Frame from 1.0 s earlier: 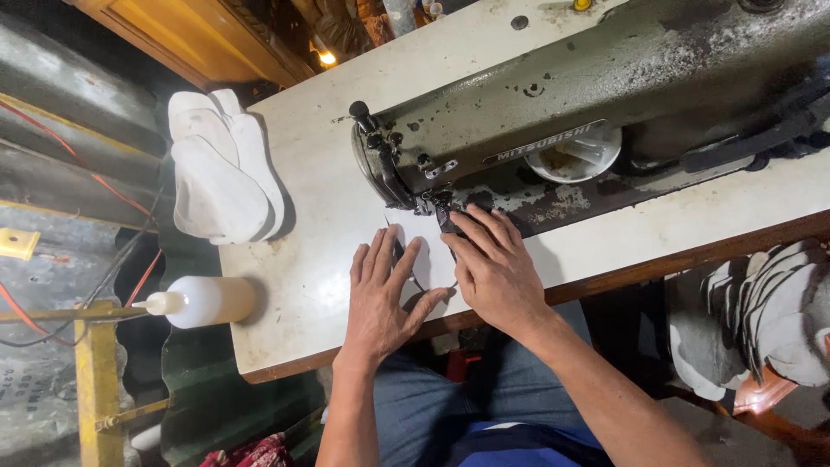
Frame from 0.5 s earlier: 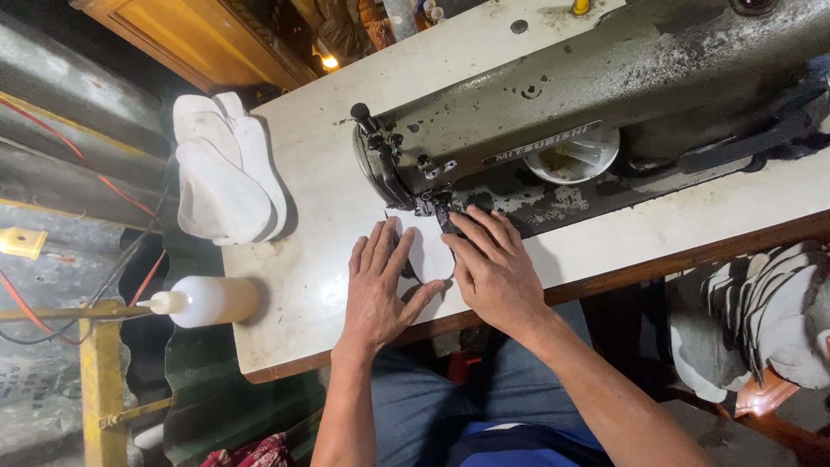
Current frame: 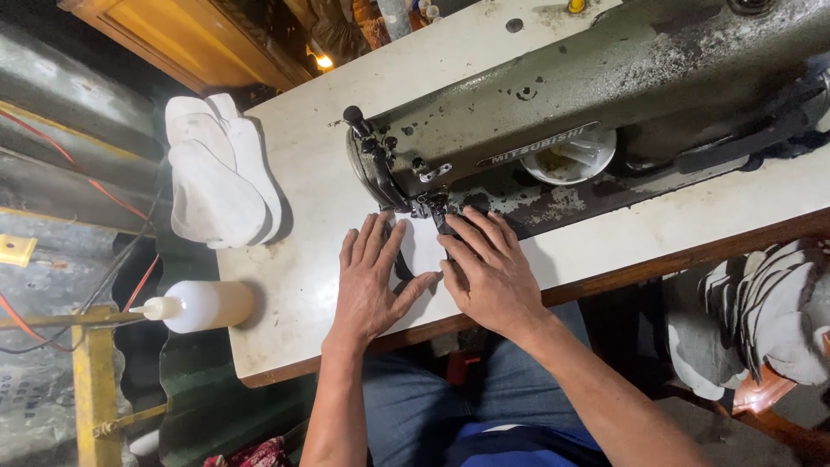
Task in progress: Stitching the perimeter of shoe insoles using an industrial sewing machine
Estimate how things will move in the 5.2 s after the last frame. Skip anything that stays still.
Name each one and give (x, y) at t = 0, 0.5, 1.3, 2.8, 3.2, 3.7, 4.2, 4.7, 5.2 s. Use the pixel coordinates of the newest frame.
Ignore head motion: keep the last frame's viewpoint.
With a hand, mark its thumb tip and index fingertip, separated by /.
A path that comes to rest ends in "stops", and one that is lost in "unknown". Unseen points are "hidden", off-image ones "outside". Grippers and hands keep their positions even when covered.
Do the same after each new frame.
white fabric shoe insole: (415, 233) (417, 232) (414, 228) (416, 221) (369, 191) (357, 232) (396, 256) (424, 269) (426, 274)
left hand: (438, 278)/(404, 223) (435, 270)/(399, 215) (408, 236)/(396, 202) (402, 229)/(383, 212) (401, 232)/(391, 219) (409, 258)/(396, 233) (420, 288)/(404, 253) (465, 343)/(443, 300) (447, 350)/(428, 310)

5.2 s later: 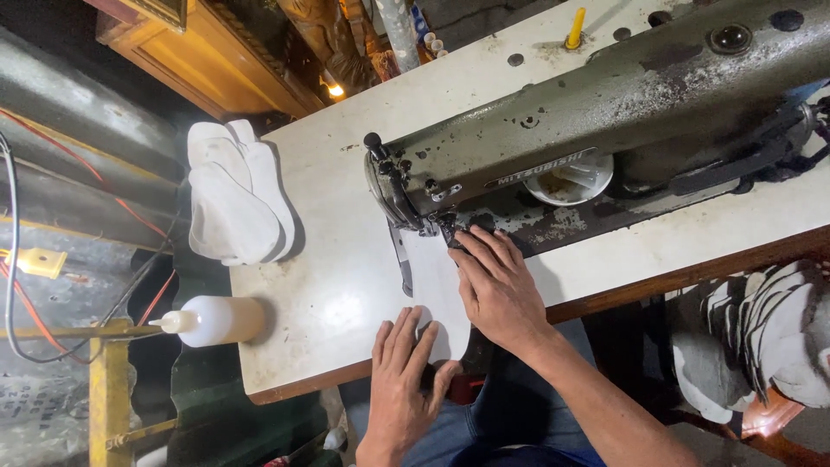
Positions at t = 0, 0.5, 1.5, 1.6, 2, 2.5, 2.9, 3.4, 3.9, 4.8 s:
white fabric shoe insole: (434, 288) (433, 283) (429, 266) (428, 264) (426, 257) (424, 250) (422, 246) stops
left hand: (455, 363)/(437, 323) (450, 352)/(432, 316) (442, 331)/(424, 296) (441, 328)/(423, 292) (439, 319)/(420, 283) (434, 307)/(415, 265) (434, 295)/(414, 255) (435, 289)/(414, 246) (434, 283)/(410, 236) (426, 264)/(406, 225)
right hand: (460, 272)/(450, 250) (460, 272)/(450, 250) (462, 272)/(452, 250) (462, 273)/(451, 252) (460, 275)/(449, 254) (447, 285)/(445, 253) (440, 291)/(442, 256) (440, 280)/(442, 254) stops

